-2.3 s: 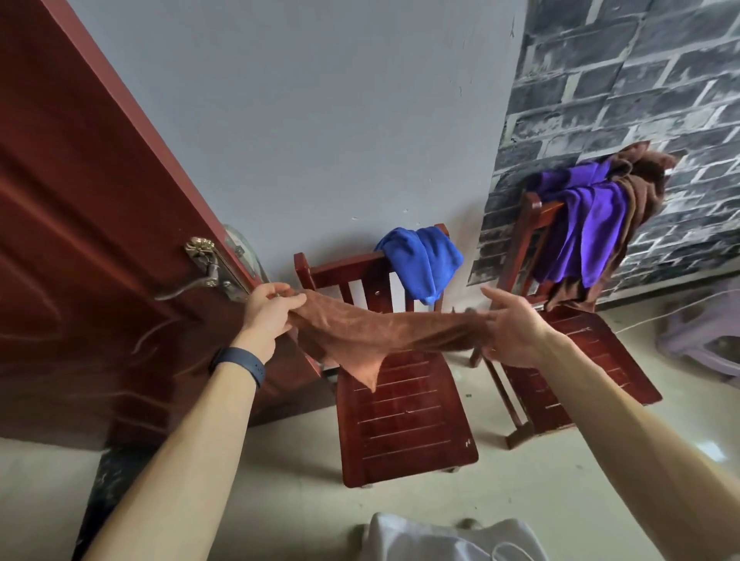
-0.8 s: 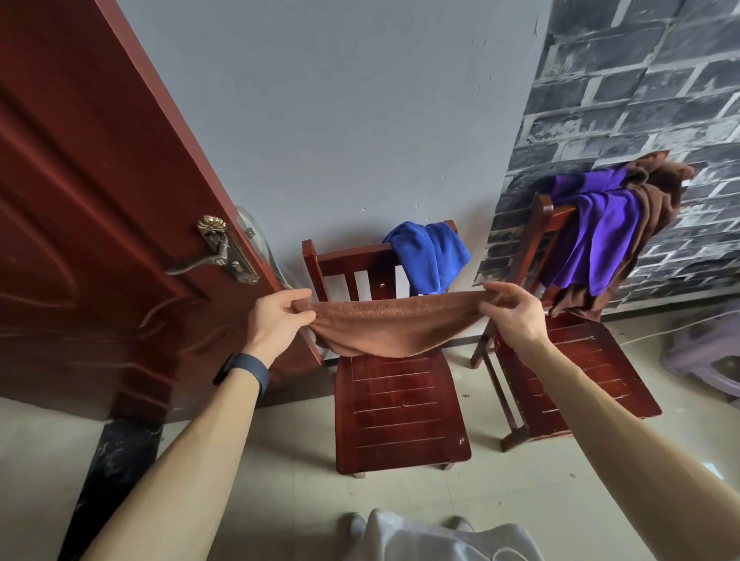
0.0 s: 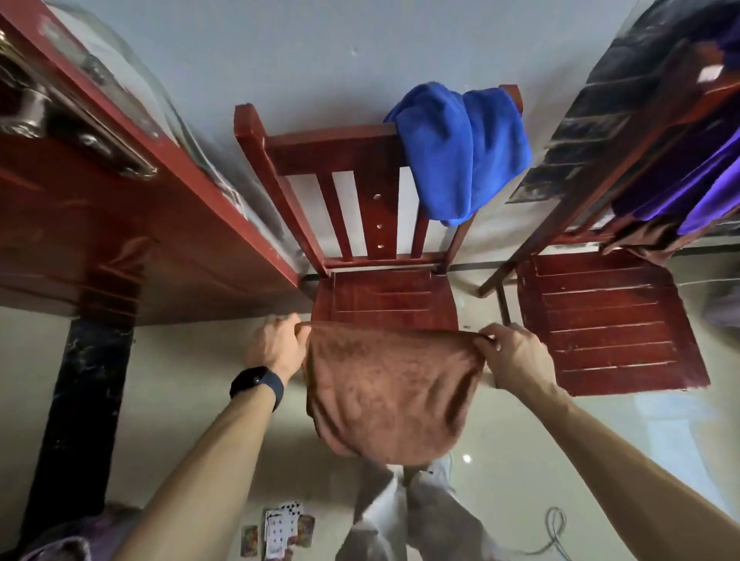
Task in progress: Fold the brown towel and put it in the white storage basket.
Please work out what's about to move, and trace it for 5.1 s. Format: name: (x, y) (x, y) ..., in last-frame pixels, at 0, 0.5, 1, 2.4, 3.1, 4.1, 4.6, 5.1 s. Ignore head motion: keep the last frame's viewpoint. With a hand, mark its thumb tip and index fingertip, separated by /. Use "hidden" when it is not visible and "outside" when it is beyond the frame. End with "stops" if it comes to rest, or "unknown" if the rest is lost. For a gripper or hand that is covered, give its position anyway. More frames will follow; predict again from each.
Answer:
brown towel: (393, 390) (383, 340) (385, 337) (380, 336) (385, 331) (386, 335) (384, 337) (397, 387)
left hand: (305, 329)/(297, 334) (329, 279)/(325, 283) (334, 379)/(324, 379) (328, 379)/(322, 382) (348, 388)/(347, 386) (342, 392)/(334, 393) (327, 384)/(320, 381) (319, 357)/(316, 354)
right hand: (476, 340)/(477, 338) (449, 284)/(451, 283) (438, 395)/(451, 396) (423, 413)/(425, 413) (455, 392)/(457, 392) (461, 390)/(463, 392) (468, 396)/(471, 393) (506, 373)/(507, 353)

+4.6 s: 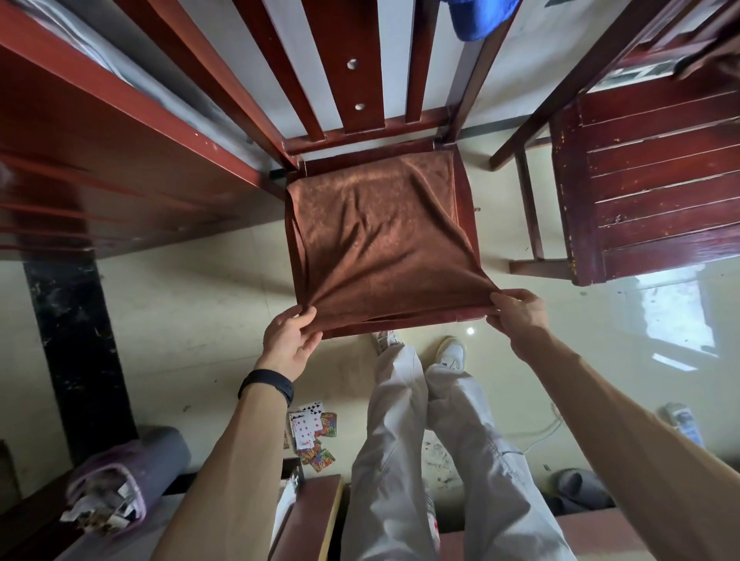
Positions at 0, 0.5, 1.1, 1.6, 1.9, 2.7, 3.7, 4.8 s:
brown towel: (382, 241) (410, 329) (432, 259) (436, 317) (425, 331) (382, 296) (358, 155) (381, 249)
left hand: (317, 309)/(308, 305) (279, 302)/(278, 295) (227, 286)/(221, 273) (222, 289)/(226, 285) (217, 304)/(191, 283) (141, 282)/(125, 290) (161, 208)/(174, 188) (300, 237)/(302, 239)
right hand: (493, 300)/(496, 296) (586, 288)/(585, 255) (690, 232)/(696, 213) outside (729, 247)/(710, 235) (724, 217)/(666, 188) (586, 164)/(569, 147) (465, 213)/(469, 216)

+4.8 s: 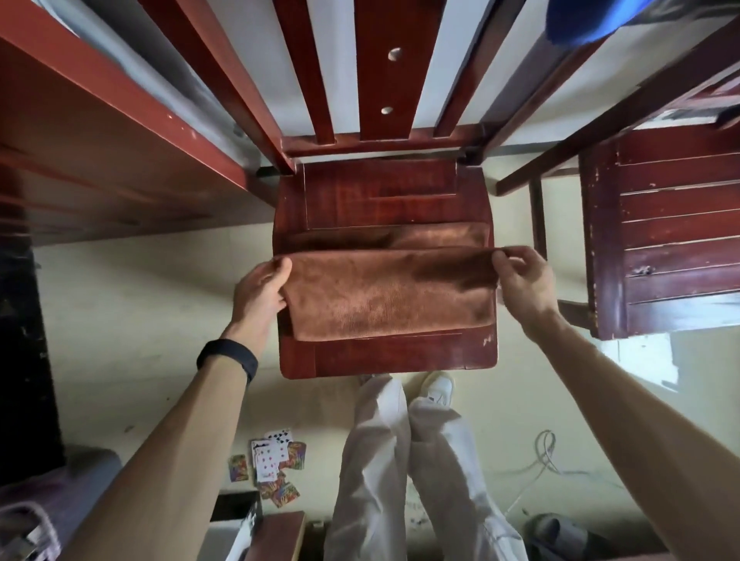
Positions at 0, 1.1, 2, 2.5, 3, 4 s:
brown towel: (391, 283) (385, 276) (400, 250) (400, 267) (407, 328) (405, 280)
left hand: (293, 258)/(294, 260) (354, 276)/(332, 243) (395, 292)/(381, 253) (374, 352)/(364, 361) (363, 421)/(376, 415) (357, 232)/(355, 248)
right hand: (495, 251)/(496, 253) (413, 263)/(421, 232) (451, 327)/(463, 322) (444, 352)/(461, 352) (462, 411)/(461, 405) (460, 237)/(457, 250)

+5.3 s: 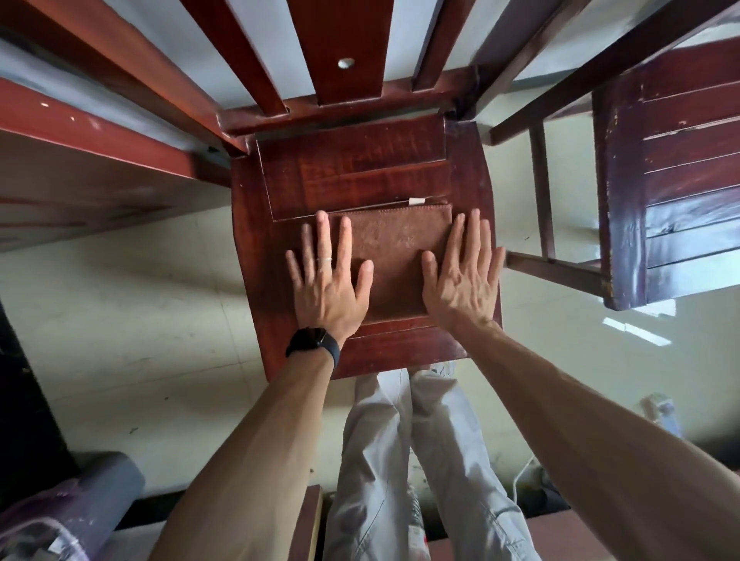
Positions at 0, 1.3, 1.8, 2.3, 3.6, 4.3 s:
brown towel: (393, 261) outside hidden hidden outside outside
left hand: (366, 267)/(342, 226) outside unknown
right hand: (429, 253)/(463, 219) outside unknown

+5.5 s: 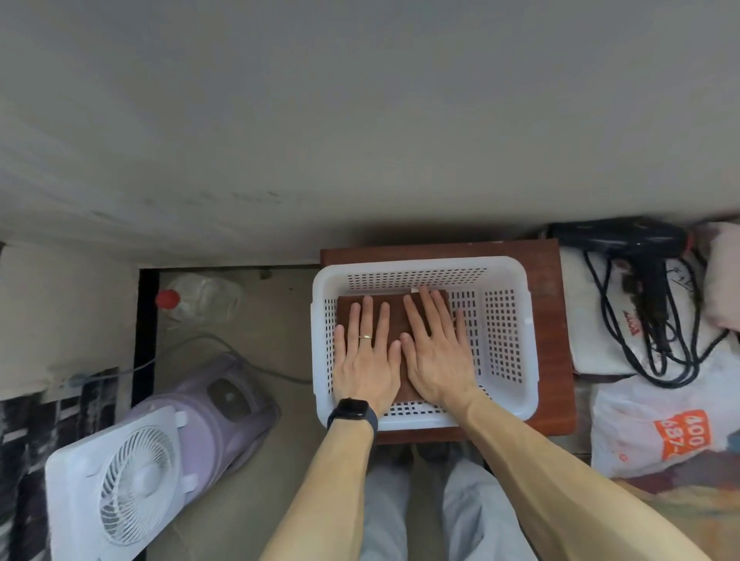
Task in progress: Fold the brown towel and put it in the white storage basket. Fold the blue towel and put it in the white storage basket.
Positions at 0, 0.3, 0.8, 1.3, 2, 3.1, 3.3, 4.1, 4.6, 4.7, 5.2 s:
left hand: (392, 341)/(378, 304) (390, 334)/(377, 300) (395, 336)/(381, 297) (270, 484)/(238, 422) unknown
right hand: (408, 335)/(413, 299) (407, 328)/(411, 294) (408, 335)/(410, 297) (366, 467)/(335, 419) unknown

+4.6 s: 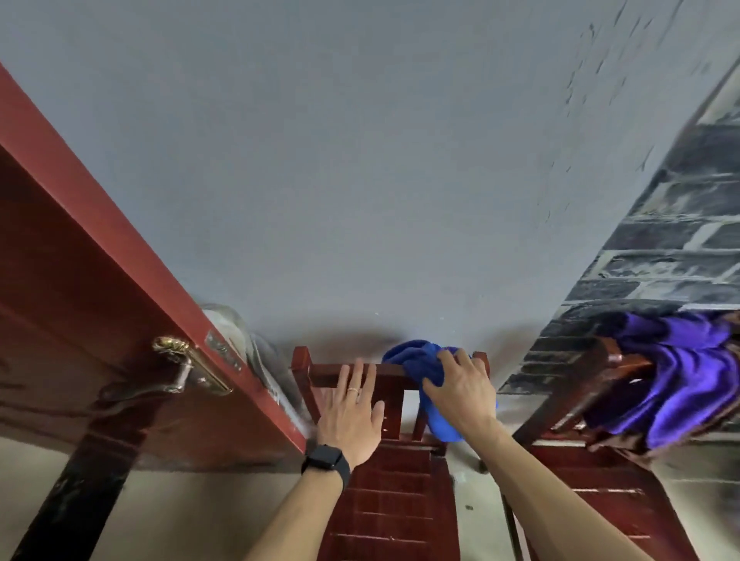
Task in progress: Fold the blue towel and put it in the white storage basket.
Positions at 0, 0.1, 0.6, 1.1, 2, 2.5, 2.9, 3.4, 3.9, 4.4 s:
blue towel: (425, 372) (425, 370) (422, 540) (435, 502) outside outside (559, 557) outside outside outside
left hand: (379, 399)/(369, 364) (378, 397)/(370, 364) (427, 475)/(427, 484) (307, 476)/(315, 483) outside/(433, 460) (451, 545)/(453, 523) (472, 530)/(453, 548) (501, 526)/(506, 491) (484, 552)/(489, 530) outside/(447, 546)
right hand: (427, 378)/(441, 358) (432, 389)/(444, 379) (449, 542)/(443, 506) (544, 538)/(551, 531) (493, 551)/outside (615, 538)/(581, 531) (654, 545)/(638, 547) outside outside/(508, 544) (537, 554)/(518, 556)

